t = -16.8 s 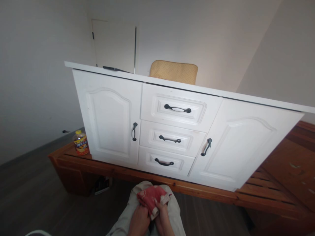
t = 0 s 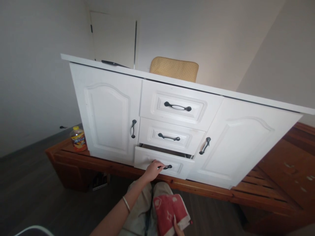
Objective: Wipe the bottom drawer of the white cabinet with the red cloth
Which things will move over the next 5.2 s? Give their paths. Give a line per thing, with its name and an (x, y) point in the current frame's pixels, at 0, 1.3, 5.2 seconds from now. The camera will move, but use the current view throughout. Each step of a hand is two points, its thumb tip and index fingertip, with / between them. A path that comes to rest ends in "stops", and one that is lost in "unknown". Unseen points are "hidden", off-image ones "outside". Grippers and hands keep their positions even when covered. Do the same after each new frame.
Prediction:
red patterned cloth: (171, 212) (188, 163) (152, 201)
left hand: (164, 167)/(166, 168) (143, 192)/(144, 197) unknown
right hand: (171, 210)/(169, 206) (187, 159)/(188, 159) (155, 210)/(156, 199)

